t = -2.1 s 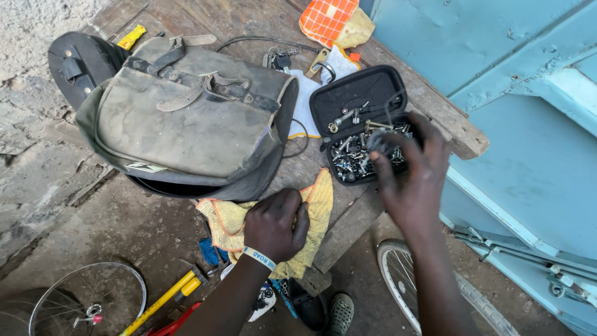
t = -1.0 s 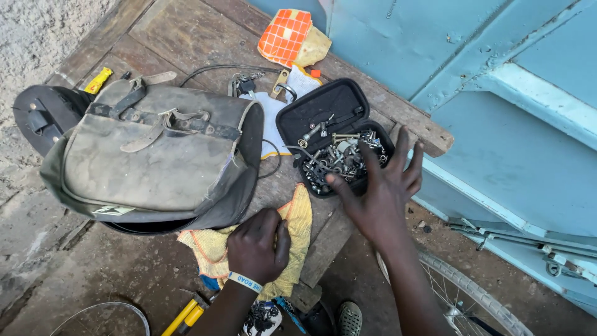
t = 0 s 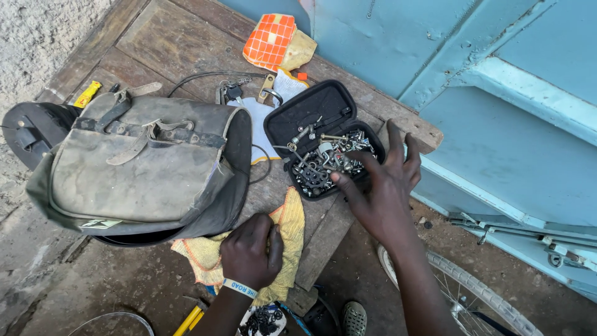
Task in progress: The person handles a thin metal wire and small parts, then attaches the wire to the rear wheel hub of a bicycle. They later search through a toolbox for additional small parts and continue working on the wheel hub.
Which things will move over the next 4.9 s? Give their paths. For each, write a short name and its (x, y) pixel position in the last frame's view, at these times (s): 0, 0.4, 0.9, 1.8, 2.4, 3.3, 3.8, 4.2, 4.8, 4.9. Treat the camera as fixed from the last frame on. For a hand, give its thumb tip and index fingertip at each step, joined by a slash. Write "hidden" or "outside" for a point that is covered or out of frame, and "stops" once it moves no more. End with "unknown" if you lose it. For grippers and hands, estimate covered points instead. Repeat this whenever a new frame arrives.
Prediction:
left hand: (273, 227)/(270, 233) (273, 226)/(271, 234) (270, 224)/(269, 229) outside unknown
right hand: (334, 177)/(344, 158) (354, 154)/(350, 147) (356, 154)/(356, 151) outside unknown

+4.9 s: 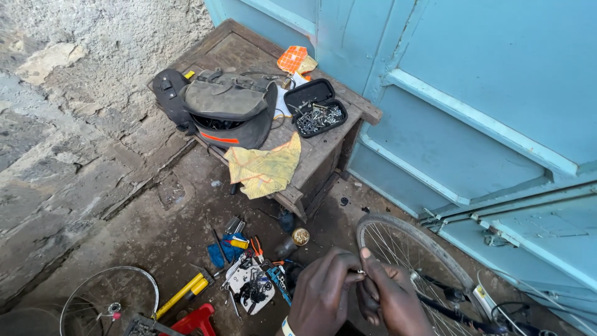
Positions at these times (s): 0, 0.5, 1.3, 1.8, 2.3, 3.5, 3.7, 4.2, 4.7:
small silver bolt: (360, 272) (329, 191) hidden hidden hidden hidden hidden hidden outside
left hand: (352, 267)/(360, 268) (320, 196)/(325, 193) (285, 134)/(283, 140) (286, 135)/(285, 141) (286, 135)/(286, 141) (286, 136)/(284, 138) (285, 135)/(284, 139) (311, 193)/(315, 197) outside
right hand: (365, 251)/(374, 298) (367, 216)/(359, 243) (333, 101)/(337, 102) (340, 108)/(341, 100) (337, 109)/(337, 103) (367, 131)/(364, 132) (373, 174)/(367, 180) (384, 299)/(383, 303) outside

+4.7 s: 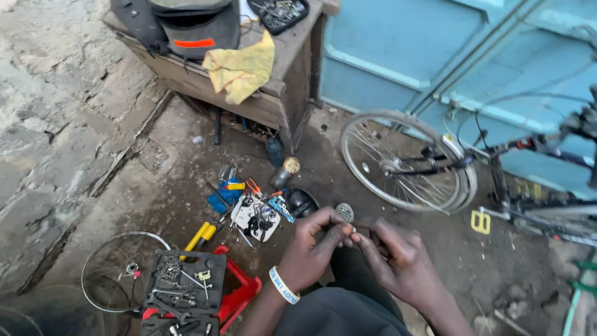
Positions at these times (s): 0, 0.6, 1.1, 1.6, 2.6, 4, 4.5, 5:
small silver bolt: (354, 230) hidden hidden outside outside hidden outside outside
left hand: (350, 225)/(348, 236) outside outside outside outside outside outside outside
right hand: (357, 243)/(352, 224) outside outside outside outside outside outside outside

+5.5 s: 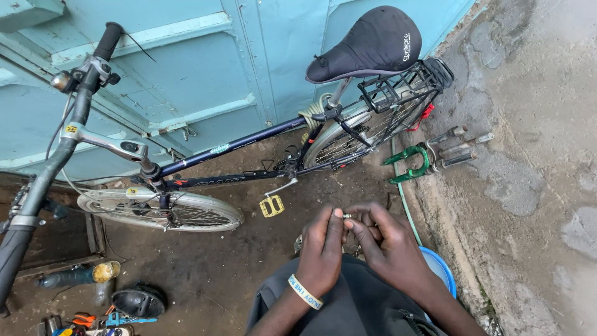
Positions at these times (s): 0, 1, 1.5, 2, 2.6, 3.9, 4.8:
small silver bolt: (347, 216) (333, 212) (363, 214) hidden hidden hidden (382, 167)
left hand: (339, 211)/(342, 234) (329, 204)/(329, 229) (360, 213)/(359, 221) (385, 180)/(389, 193) (363, 165)/(362, 166) (369, 165)/(371, 165) (377, 172)/(379, 169)
right hand: (351, 226)/(346, 214) (361, 208)/(357, 215) (370, 212)/(362, 211) (390, 186)/(387, 188) (374, 161)/(373, 161) (387, 162)/(386, 165) (383, 168)/(382, 170)

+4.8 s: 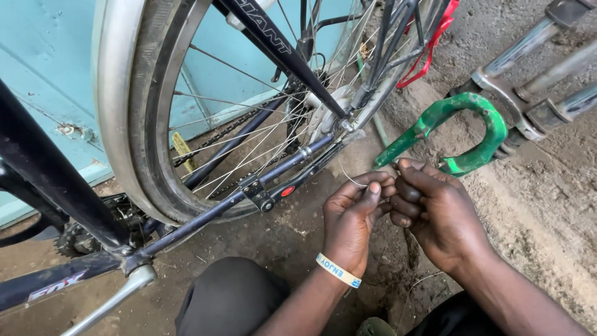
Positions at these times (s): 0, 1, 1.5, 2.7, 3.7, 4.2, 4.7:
small silver bolt: (395, 165) (378, 170) (379, 171) hidden hidden hidden hidden
thin metal wire: (353, 180) (348, 180) (349, 181) (386, 175) (398, 135) (394, 133) (380, 144)
left hand: (382, 187)/(386, 175) (373, 180)/(367, 171) (373, 180)/(369, 173) (371, 183)/(346, 173) (325, 163)/(340, 141) (332, 174)/(324, 167) (322, 152)/(323, 151)
right hand: (399, 167)/(399, 173) (387, 174)/(380, 173) (389, 174)/(381, 173) (399, 171)/(394, 165) (451, 120)/(453, 131) (449, 131)/(452, 140) (406, 156)/(409, 163)

